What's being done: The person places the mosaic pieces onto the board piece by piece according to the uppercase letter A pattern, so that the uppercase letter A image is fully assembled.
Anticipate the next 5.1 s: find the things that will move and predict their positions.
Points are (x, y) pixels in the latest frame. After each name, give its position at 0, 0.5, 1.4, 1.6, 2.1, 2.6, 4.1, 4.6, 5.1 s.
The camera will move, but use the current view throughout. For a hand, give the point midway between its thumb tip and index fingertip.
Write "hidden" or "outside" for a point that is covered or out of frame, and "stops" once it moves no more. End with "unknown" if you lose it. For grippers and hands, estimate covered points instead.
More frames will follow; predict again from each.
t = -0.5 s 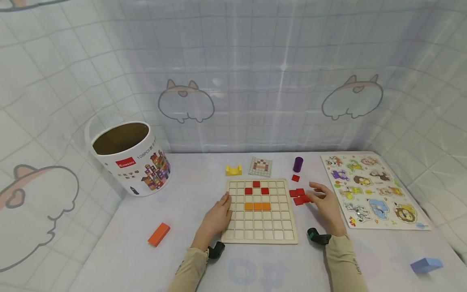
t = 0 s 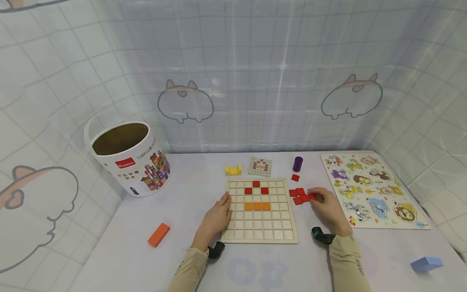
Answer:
red square mosaic tile: (312, 197) (313, 195) (300, 184) (290, 180) (268, 178) (247, 184) (240, 197) stops
right hand: (306, 197) (306, 195) (294, 184) (284, 180) (260, 180) (239, 185) (232, 195) (258, 180) (300, 178)

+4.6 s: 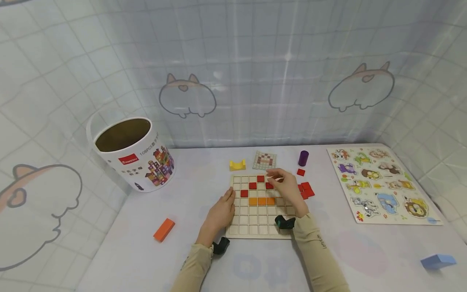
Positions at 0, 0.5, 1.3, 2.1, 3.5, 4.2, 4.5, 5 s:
red square mosaic tile: (306, 186) (306, 186) (306, 185) (310, 181) (306, 174) (277, 176) (257, 185) (249, 190)
right hand: (262, 176) (306, 174) (303, 181) (307, 179) (301, 173) (270, 176) (249, 185) (240, 192)

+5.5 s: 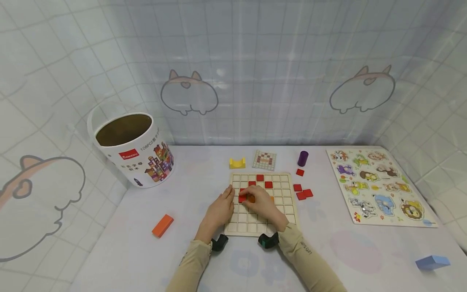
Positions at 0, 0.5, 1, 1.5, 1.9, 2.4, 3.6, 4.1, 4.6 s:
red square mosaic tile: (300, 172) (300, 172) (300, 172) (300, 172) (300, 172) (300, 173) (302, 176) (299, 170) (285, 172)
right hand: (234, 200) (235, 201) (241, 193) (278, 176) (294, 173) (298, 176) (299, 179) (297, 173) (282, 174)

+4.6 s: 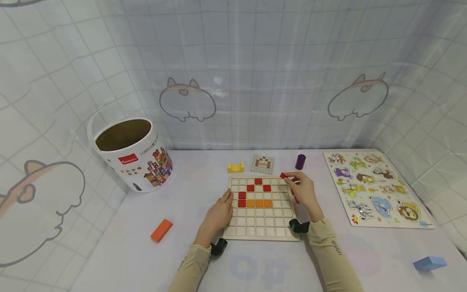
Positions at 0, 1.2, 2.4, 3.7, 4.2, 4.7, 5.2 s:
red square mosaic tile: (283, 175) (250, 187) (240, 212) stops
right hand: (280, 177) (246, 189) (234, 217) (295, 183) (301, 192) (301, 194) (302, 190)

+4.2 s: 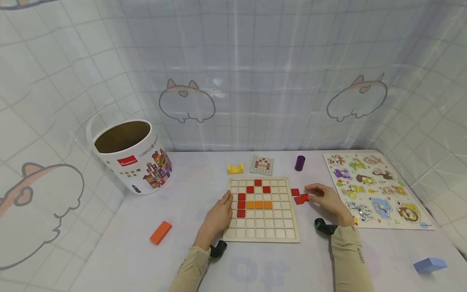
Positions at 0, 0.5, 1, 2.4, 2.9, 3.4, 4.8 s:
red square mosaic tile: (305, 197) (305, 196) (304, 190) (280, 187) (276, 193) stops
right hand: (301, 193) (301, 195) (302, 191) (277, 188) (273, 195) (271, 197) (297, 187)

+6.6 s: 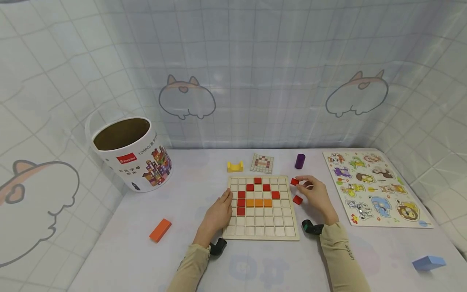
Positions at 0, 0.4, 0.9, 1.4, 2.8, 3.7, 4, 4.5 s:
red square mosaic tile: (295, 182) (289, 182) (278, 195) (278, 199) (276, 203) stops
right hand: (292, 183) (286, 184) (275, 195) (273, 201) (274, 198) (295, 201) stops

